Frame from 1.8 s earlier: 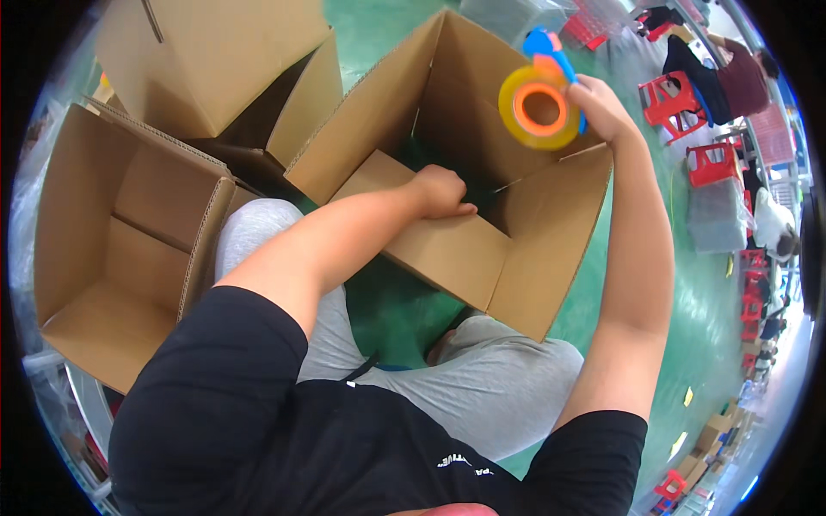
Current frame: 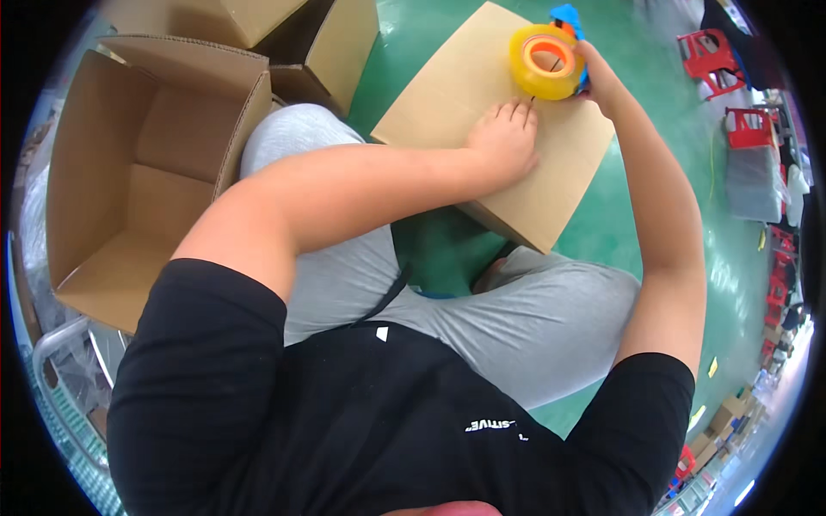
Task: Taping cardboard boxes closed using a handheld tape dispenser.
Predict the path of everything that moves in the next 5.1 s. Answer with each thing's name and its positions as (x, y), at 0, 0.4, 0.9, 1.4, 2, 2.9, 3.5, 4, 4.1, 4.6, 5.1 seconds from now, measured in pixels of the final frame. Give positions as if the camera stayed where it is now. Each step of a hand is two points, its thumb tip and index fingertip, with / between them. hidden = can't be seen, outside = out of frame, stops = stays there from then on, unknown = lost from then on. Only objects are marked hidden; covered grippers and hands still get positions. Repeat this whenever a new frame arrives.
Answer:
brown cardboard box: (493, 135) (493, 135) (525, 119) (546, 132) (548, 136) (556, 135) (555, 138) (554, 142) (555, 140) (550, 142) (557, 144)
blue and orange tape dispenser with yellow roll: (550, 57) (523, 73) (625, 118) (625, 118) (625, 118) (625, 118) (625, 118) (625, 118) (625, 118) (625, 118) (615, 109)
left hand: (535, 166)/(528, 110) (518, 223)/(525, 148) (471, 160)/(536, 121) (497, 89)/(510, 53) (520, 78)/(502, 85) (521, 84)/(501, 82) (517, 70)/(506, 77) (529, 80)/(523, 74) (528, 81)/(519, 72) (525, 85)/(518, 89) (529, 80)/(507, 74)
right hand: (580, 36)/(565, 49) (536, 72)/(553, 84) (597, 73)/(607, 78) (625, 159)/(630, 171) (591, 36)/(590, 33) (701, 72)/(692, 63) (645, 160)/(631, 163) (673, 120)/(657, 112) (659, 114)/(637, 110) (656, 167)/(649, 187) (621, 121)/(622, 147)

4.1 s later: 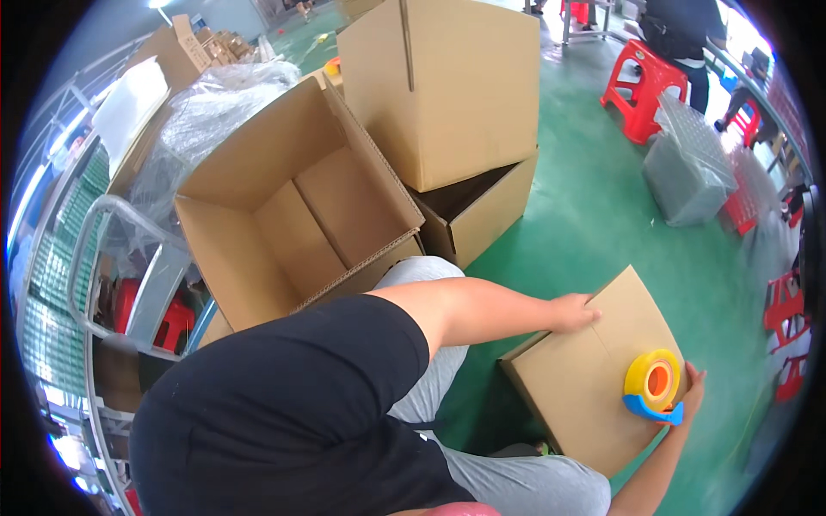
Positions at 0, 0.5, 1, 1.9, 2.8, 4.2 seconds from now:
brown cardboard box: (599, 372) (575, 366) (576, 357) (557, 338) (532, 347) (532, 347)
blue and orange tape dispenser with yellow roll: (654, 384) (654, 384) (645, 365) (633, 347) (645, 366) (637, 371)
left hand: (600, 314)/(600, 302) (596, 317)/(591, 317) (601, 314)/(590, 300) (604, 313)/(592, 303) (633, 335)/(632, 311) (631, 428)/(667, 372)
right hand: (704, 369)/(687, 362) (671, 421)/(657, 437) (657, 373)/(649, 396) (649, 369)/(680, 340) (653, 393)/(687, 370) unknown

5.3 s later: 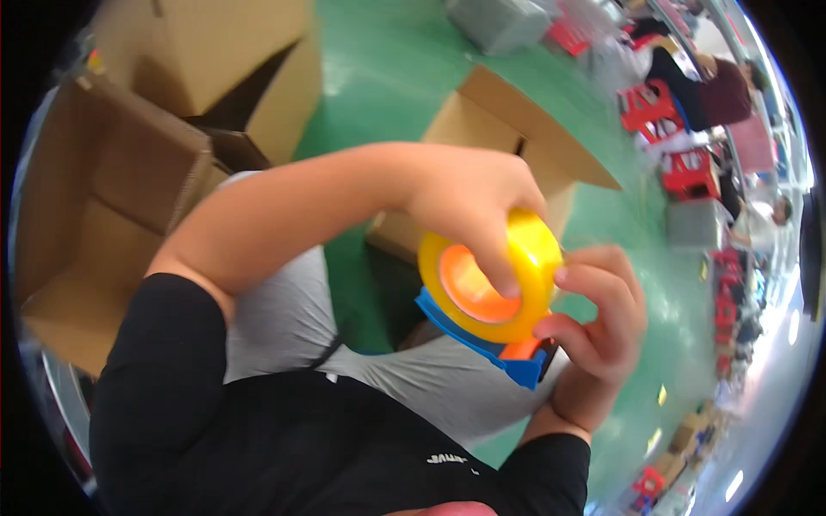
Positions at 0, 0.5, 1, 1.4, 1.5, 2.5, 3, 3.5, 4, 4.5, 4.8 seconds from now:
blue and orange tape dispenser with yellow roll: (490, 286) (488, 295) (493, 279) (490, 282) (478, 270) (482, 291) (470, 303) (451, 324) (460, 277) (448, 313) (437, 312)
left hand: (500, 295)/(511, 249) (508, 294)/(518, 256) (511, 281)/(514, 241) (506, 274)/(509, 230) (499, 271)/(504, 226) (487, 311)/(503, 257) (480, 324)/(498, 269) (459, 323)/(474, 274) (467, 279)/(494, 236) (413, 283)/(497, 264) (426, 320)/(483, 277)
right hand: (531, 339)/(561, 280) (562, 287)/(558, 279) (556, 291)/(557, 283) (555, 296)/(560, 298) (561, 283)/(573, 289) (496, 345)/(608, 287) (543, 321)/(562, 300) (519, 324)/(536, 326) (535, 334)/(569, 326) (552, 351)/(596, 339) (559, 353)/(572, 324)

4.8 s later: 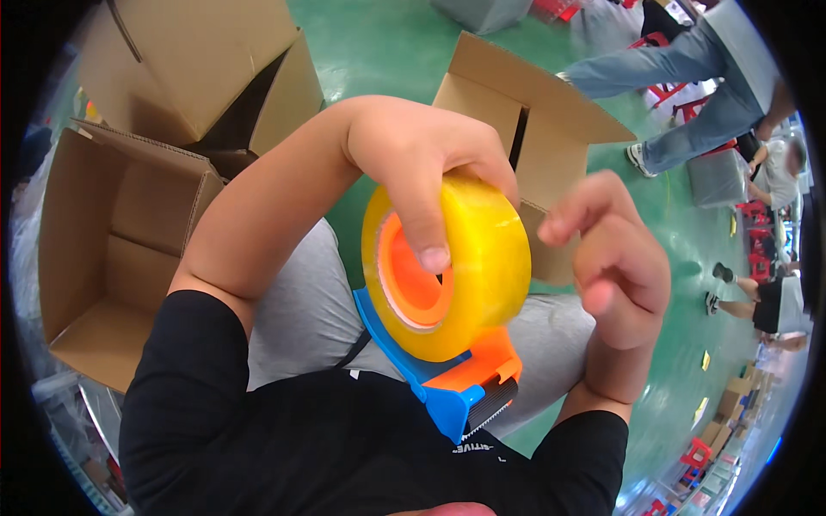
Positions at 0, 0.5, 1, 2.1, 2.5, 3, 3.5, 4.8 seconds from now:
blue and orange tape dispenser with yellow roll: (445, 286) (437, 286) (431, 286) (451, 270) (453, 284) (472, 217) (470, 201) (452, 91)
scrap of clear tape: hidden (567, 176) (465, 189) (455, 109) (485, 139) (426, 68) hidden hidden
left hand: (431, 294)/(491, 246) (439, 294)/(464, 252) (455, 296)/(466, 253) (452, 268)/(487, 225) (463, 278)/(476, 233) (463, 208)/(494, 166) (413, 97)/(488, 134) (310, 16)/(439, 14)
right hand: (570, 312)/(585, 282) (579, 178)/(581, 189) (509, 193)/(540, 166) (547, 247)/(560, 241) (536, 282)/(548, 278) (574, 283)/(583, 276) (706, 393)/(675, 346) (673, 202)/(673, 179)

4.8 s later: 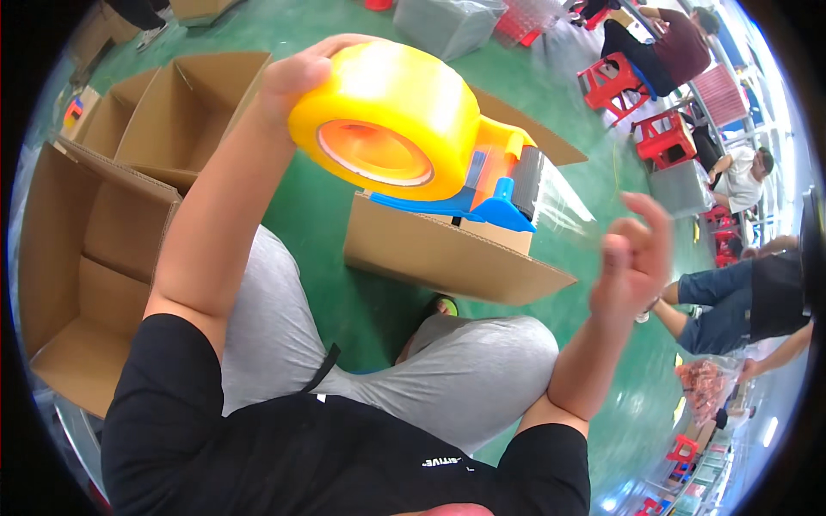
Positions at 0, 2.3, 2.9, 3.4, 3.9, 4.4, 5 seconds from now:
brown cardboard box: (452, 239) (452, 239) (452, 239) (452, 239) (452, 239) (452, 239) (455, 212)
blue and orange tape dispenser with yellow roll: (407, 135) (464, 175) (397, 159) (465, 156) (485, 151) (552, 153) (535, 141)
scrap of clear tape: hidden (360, 228) (431, 243) (362, 157) (311, 146) (338, 178) (383, 266)
left hand: (284, 63)/(399, 61) (468, 177)/(458, 186) (456, 221)/(449, 207) (480, 169)/(456, 148) (461, 145)/(464, 131) (509, 140)/(497, 116) (452, 208)/(460, 127)
right hand: (617, 225)/(618, 204) (404, 264)/(403, 224) (415, 259)/(405, 254) (574, 209)/(628, 125) (615, 190)/(586, 124) (538, 162)/(553, 126) (543, 153)/(532, 138)

